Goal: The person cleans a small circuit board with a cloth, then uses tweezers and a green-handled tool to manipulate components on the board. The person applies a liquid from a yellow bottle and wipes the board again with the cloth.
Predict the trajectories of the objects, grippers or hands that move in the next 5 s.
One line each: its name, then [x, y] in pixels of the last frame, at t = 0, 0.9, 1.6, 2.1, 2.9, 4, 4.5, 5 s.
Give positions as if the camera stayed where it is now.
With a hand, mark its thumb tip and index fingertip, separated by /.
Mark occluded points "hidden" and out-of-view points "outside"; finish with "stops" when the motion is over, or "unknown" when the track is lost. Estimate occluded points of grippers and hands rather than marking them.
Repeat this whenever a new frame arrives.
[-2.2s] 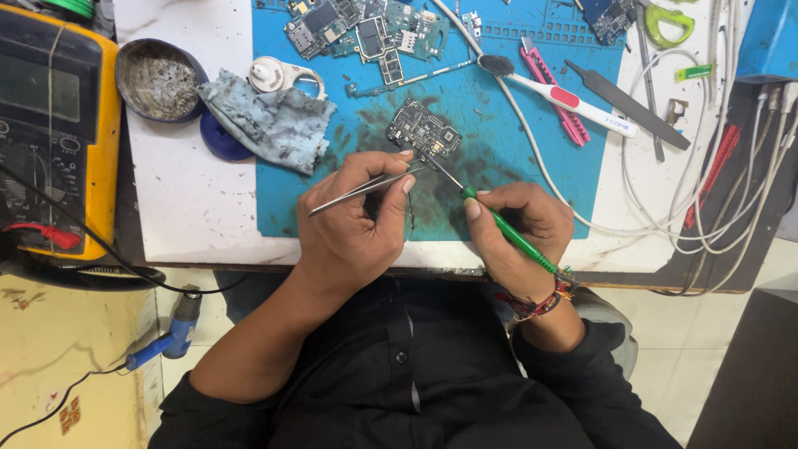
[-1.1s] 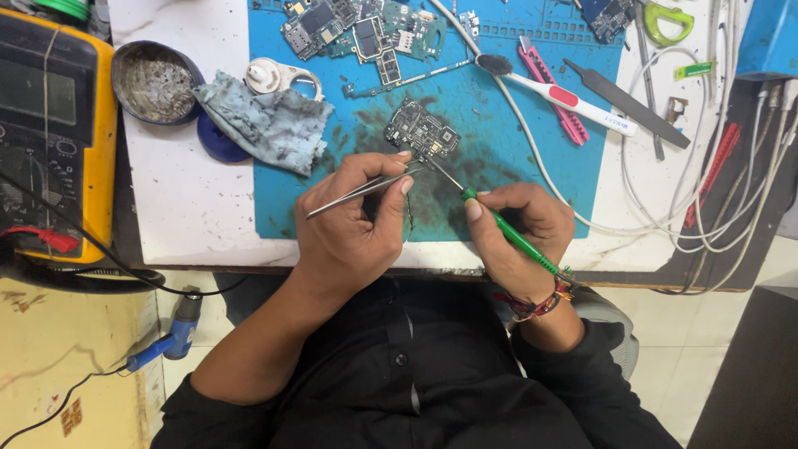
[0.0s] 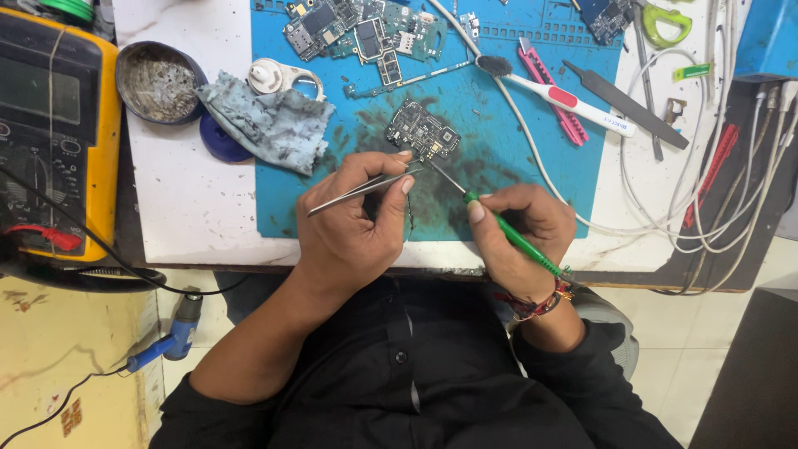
green-handled soldering iron: [504, 227] [505, 225] [510, 229] [590, 277] hidden hidden hidden hidden
metal tweezers: [362, 190] [363, 189] [367, 190] [349, 181] [346, 192] [493, 240] [473, 264] [473, 275]
stained light blue cloth: [267, 123] [267, 123] [267, 123] [267, 123] [267, 123] [267, 123] [345, 158] [379, 188]
left hand: [407, 177]/[394, 168] [408, 178]/[396, 168] [411, 180]/[396, 169] [398, 177]/[383, 164] [399, 183]/[382, 170] [387, 233]/[351, 187] [366, 196]/[359, 187] [408, 240]/[394, 215]
right hand: [478, 201]/[489, 201] [478, 200]/[487, 198] [488, 201]/[498, 200] [552, 240]/[560, 238] outside [456, 222]/[473, 202] [439, 245]/[457, 231] [441, 249]/[446, 245]

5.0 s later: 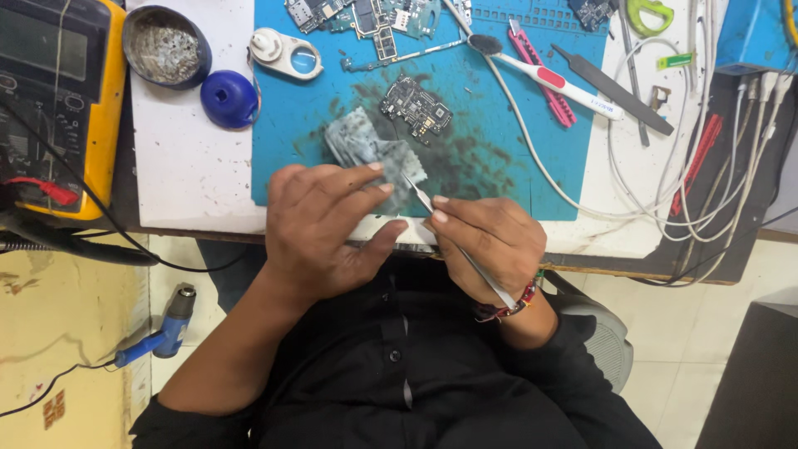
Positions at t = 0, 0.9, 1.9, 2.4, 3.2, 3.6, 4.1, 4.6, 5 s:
metal tweezers: [461, 247] [449, 207] hidden hidden [563, 145] [520, 152] [519, 146] stops
stained light blue cloth: [372, 156] hidden [394, 247] [414, 270] [563, 127] [504, 129] [511, 123] [503, 123] [503, 123]
left hand: [397, 208]/[385, 181] [396, 207]/[392, 198] [405, 223]/[410, 216] [428, 270]/[428, 254] [437, 190]/[420, 138] [427, 152]/[393, 56] [427, 152]/[397, 60] stops
right hand: [430, 222]/[435, 214] [476, 240]/[520, 230] [418, 254]/[404, 237] [447, 265]/[449, 251] [487, 148]/[494, 132] [445, 136]/[453, 126] [444, 134]/[454, 126] [443, 130]/[451, 124] [440, 128]/[446, 120]

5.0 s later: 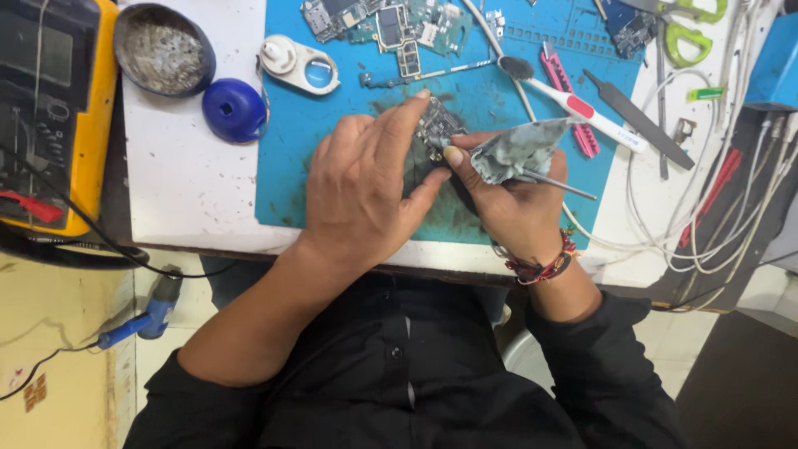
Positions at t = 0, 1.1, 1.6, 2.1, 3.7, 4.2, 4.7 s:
metal tweezers: [530, 175] [550, 171] [554, 185] [555, 174] [522, 152] [519, 158] [477, 228]
stained light blue cloth: [519, 151] [557, 145] [552, 164] [554, 151] [509, 125] [503, 135] [453, 200]
small black circuit board: [439, 128] [434, 136] [418, 147] stops
left hand: [439, 177]/[417, 91] [443, 181]/[413, 94] [336, 111]/[268, 47] unknown
right hand: [453, 153]/[460, 144] [479, 141]/[491, 129] [482, 157]/[497, 145] [481, 157]/[498, 144] [443, 134]/[455, 129] [443, 140]/[453, 133] [443, 194]/[432, 166]

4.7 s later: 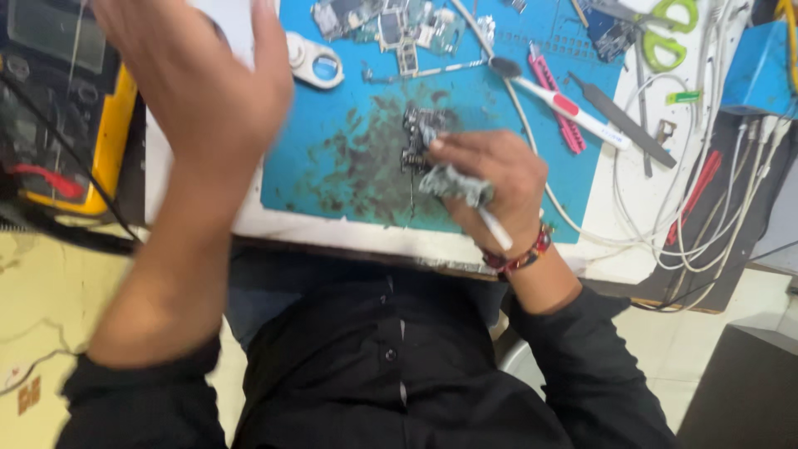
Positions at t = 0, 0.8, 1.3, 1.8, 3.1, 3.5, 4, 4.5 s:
metal tweezers: [476, 208] [469, 212] [473, 212] [473, 211] [471, 210] [473, 211] [517, 178] [520, 175]
stained light blue cloth: [455, 183] [449, 190] [454, 189] [453, 190] [452, 188] [453, 189] [513, 155] [517, 150]
left hand: [256, 15]/outside [414, 186]/[411, 93] [414, 184]/[411, 94] [413, 183]/[412, 95] [413, 182]/[412, 93] [413, 182]/[411, 94] [414, 184]/[411, 94] [430, 185]/[418, 94]
right hand: [446, 179]/[437, 150] [430, 178]/[434, 145] [430, 176]/[435, 143] [429, 180]/[435, 146] [428, 180]/[435, 144] [431, 177]/[435, 144] [458, 145]/[470, 134] [460, 147]/[478, 137]

